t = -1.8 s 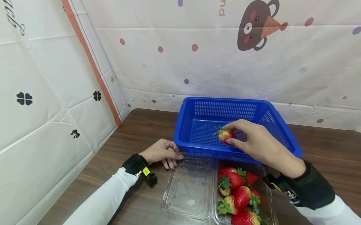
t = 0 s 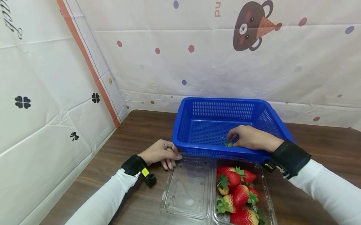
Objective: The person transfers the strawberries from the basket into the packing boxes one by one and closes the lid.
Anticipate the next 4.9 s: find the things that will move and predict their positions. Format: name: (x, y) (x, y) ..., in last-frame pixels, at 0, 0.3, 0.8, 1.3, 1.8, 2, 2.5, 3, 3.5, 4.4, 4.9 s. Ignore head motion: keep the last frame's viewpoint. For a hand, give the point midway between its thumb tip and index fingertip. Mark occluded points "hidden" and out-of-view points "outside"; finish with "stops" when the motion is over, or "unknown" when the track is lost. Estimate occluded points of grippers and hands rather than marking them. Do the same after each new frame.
red strawberry with green leaves: (232, 144) (233, 143) (233, 144) (232, 139) (232, 138) (233, 136) (239, 132) (244, 130) (246, 134) (247, 160) (249, 171)
right hand: (231, 145) (231, 147) (232, 147) (230, 143) (230, 141) (230, 139) (235, 136) (239, 133) (240, 138) (243, 164) (243, 175)

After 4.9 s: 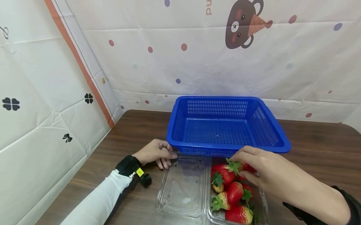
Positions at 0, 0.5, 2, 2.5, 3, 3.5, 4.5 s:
red strawberry with green leaves: (241, 167) (242, 175) (243, 171) (244, 173) (240, 178) stops
left hand: (174, 158) (174, 158) (175, 158) (174, 158) (173, 157) (171, 155) (165, 151)
right hand: (236, 172) (237, 181) (235, 176) (247, 169) (254, 167) (251, 165) (249, 166)

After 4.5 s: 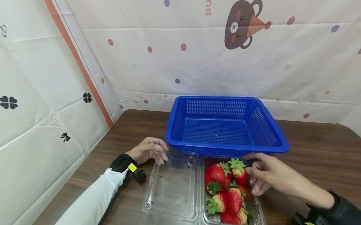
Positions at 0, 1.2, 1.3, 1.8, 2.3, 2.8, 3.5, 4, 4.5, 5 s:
clear plastic clamshell box: (204, 190) (209, 190) (209, 191) (217, 190) (224, 190) (222, 190) (218, 193) (215, 195) (213, 195) (212, 195)
left hand: (164, 151) (172, 151) (173, 151) (189, 167) (195, 173) (196, 175) (194, 174) stops
right hand: (248, 165) (245, 166) (244, 166) (243, 166) (242, 167) (239, 168) (239, 170) (239, 168) (235, 169) (236, 171)

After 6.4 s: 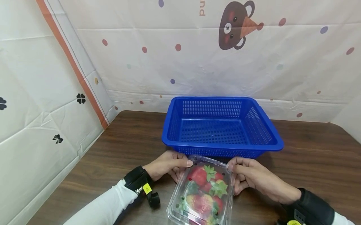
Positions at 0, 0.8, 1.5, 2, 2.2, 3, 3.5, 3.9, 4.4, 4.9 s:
clear plastic clamshell box: (202, 194) (198, 193) (206, 190) (208, 194) (213, 192) (217, 187) (219, 181) (220, 179) stops
left hand: (189, 167) (192, 164) (188, 171) (188, 170) (185, 172) (186, 168) (185, 189) stops
right hand: (231, 172) (224, 171) (234, 173) (234, 174) (241, 175) (251, 177) (253, 172) (253, 171) (258, 182) (260, 200)

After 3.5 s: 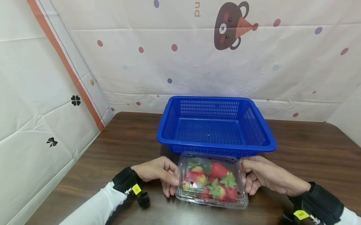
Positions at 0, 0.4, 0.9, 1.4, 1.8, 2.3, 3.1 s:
right hand: (245, 172) (245, 171) (250, 182) (252, 200) stops

